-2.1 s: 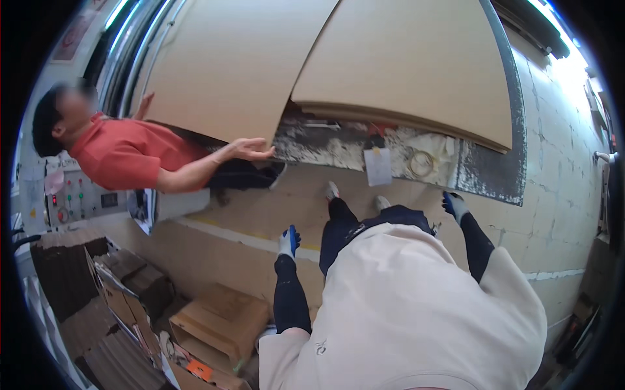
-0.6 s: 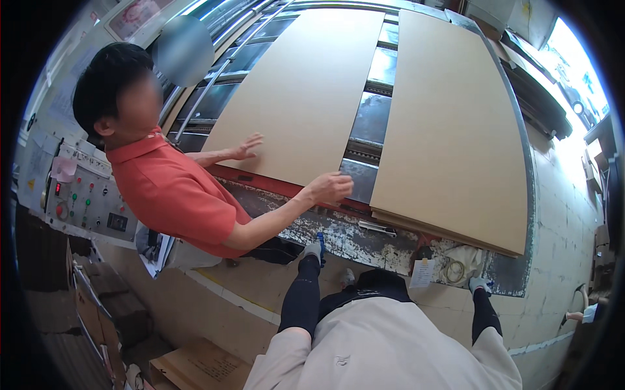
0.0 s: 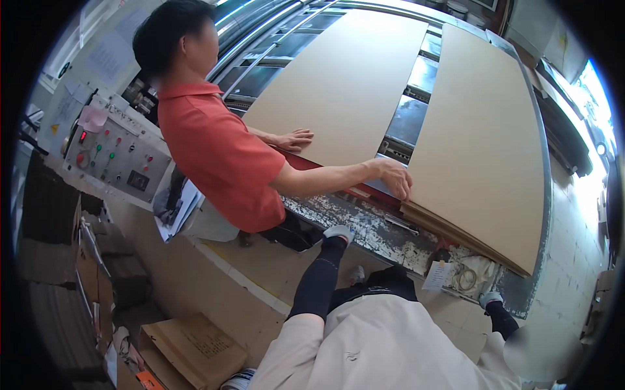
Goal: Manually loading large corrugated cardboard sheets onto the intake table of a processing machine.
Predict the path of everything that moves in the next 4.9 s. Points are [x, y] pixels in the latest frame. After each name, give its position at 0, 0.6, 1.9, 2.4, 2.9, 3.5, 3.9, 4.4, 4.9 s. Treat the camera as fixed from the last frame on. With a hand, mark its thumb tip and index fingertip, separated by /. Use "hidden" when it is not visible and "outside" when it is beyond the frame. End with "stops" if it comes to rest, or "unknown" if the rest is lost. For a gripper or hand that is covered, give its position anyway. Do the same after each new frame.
left hand: [354, 229]/[342, 230] [366, 241]/[348, 234] stops

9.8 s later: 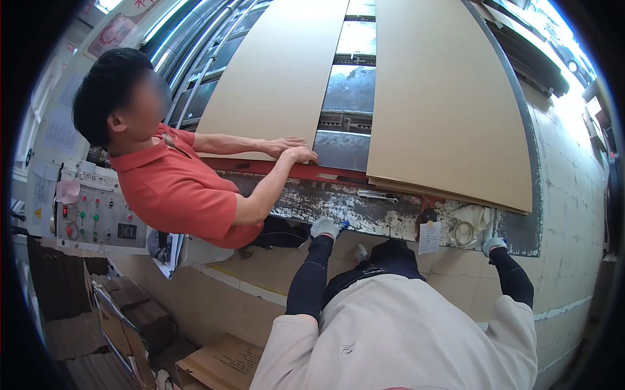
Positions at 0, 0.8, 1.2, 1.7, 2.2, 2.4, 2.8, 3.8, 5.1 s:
large brown cardboard sheet: hidden hidden hidden hidden hidden hidden [504, 154] [467, 123] [486, 94]
left hand: [347, 223]/[326, 224] [347, 222]/[326, 223] [345, 224]/[325, 225] [346, 224]/[325, 223] [343, 227]/[327, 227] [347, 244]/[343, 251] [363, 229]/[359, 233] [409, 225]/[405, 231] [381, 228]/[378, 230]
right hand: [485, 242]/[490, 245] [486, 242]/[491, 245] [484, 242]/[489, 245] [485, 242]/[490, 245] [485, 242]/[493, 228] [486, 240]/[492, 243] [513, 229]/[518, 226] [539, 205]/[531, 209] [533, 208]/[528, 208]

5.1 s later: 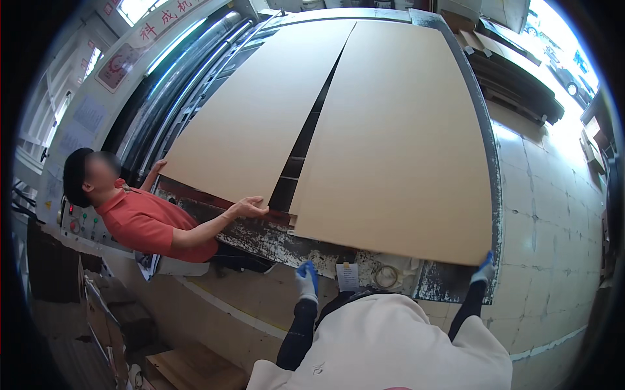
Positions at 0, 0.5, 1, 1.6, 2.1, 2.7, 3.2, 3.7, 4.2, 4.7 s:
stack of large cardboard sheets: [372, 145] [372, 145] [372, 145] [372, 145] [372, 145] [372, 145] [396, 140] [396, 131] [390, 134] [391, 142]
large brown cardboard sheet: [400, 136] [397, 149] [395, 146] [385, 140] [252, 119] stops
left hand: [306, 264]/[306, 266] [308, 235]/[297, 238] [297, 237]/[300, 242] [308, 288]/[316, 295] [309, 300]/[315, 307] [311, 300]/[312, 307] [311, 301]/[312, 308] [312, 298]/[314, 305] stops
right hand: [490, 250]/[485, 250] [489, 277]/[489, 276] [488, 271]/[488, 268] [473, 254]/[473, 252] [477, 264]/[473, 262] [475, 264]/[471, 263] [476, 249]/[480, 250] [473, 240]/[477, 242] stops

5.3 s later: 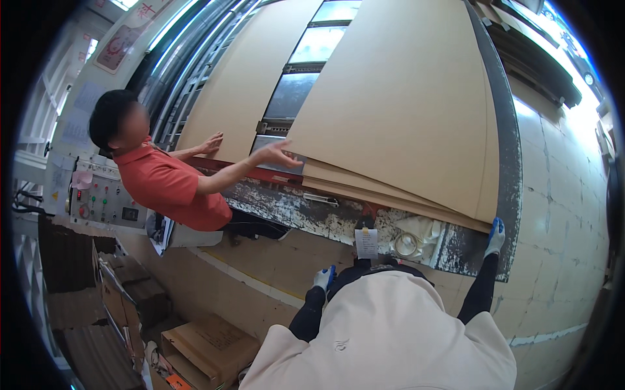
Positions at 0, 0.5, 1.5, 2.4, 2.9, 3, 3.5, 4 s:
stack of large cardboard sheets: [405, 107] [464, 137] [435, 104] [431, 107] [447, 101] [447, 100] [440, 121] [463, 141]
left hand: [333, 265]/[334, 272] [334, 265]/[335, 272] [351, 239]/[354, 245] [401, 208]/[407, 219] [401, 200]/[406, 212] [400, 213]/[404, 225] [361, 270]/[365, 278] [349, 261]/[352, 268]
right hand: [497, 218]/[497, 216] [492, 217]/[497, 218] [490, 207]/[486, 212] [515, 211]/[511, 210] [506, 200]/[504, 204] [510, 201]/[507, 202] [522, 222]/[517, 222] [514, 234]/[510, 232]

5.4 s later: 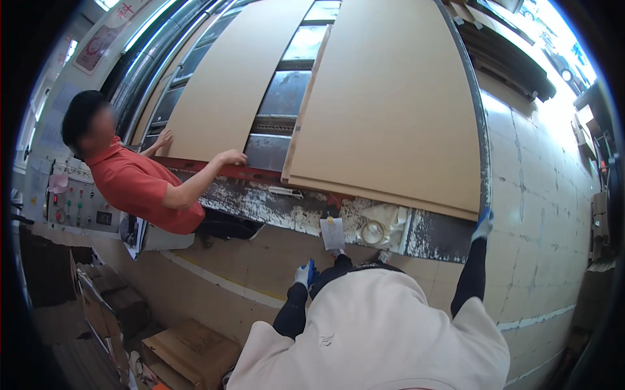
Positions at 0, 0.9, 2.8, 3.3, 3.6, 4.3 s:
stack of large cardboard sheets: [393, 102] [386, 113] [389, 101] [388, 103] [388, 96] [328, 97]
right hand: [491, 207]/[489, 207] [481, 199]/[475, 198] [474, 207]/[472, 206] stops

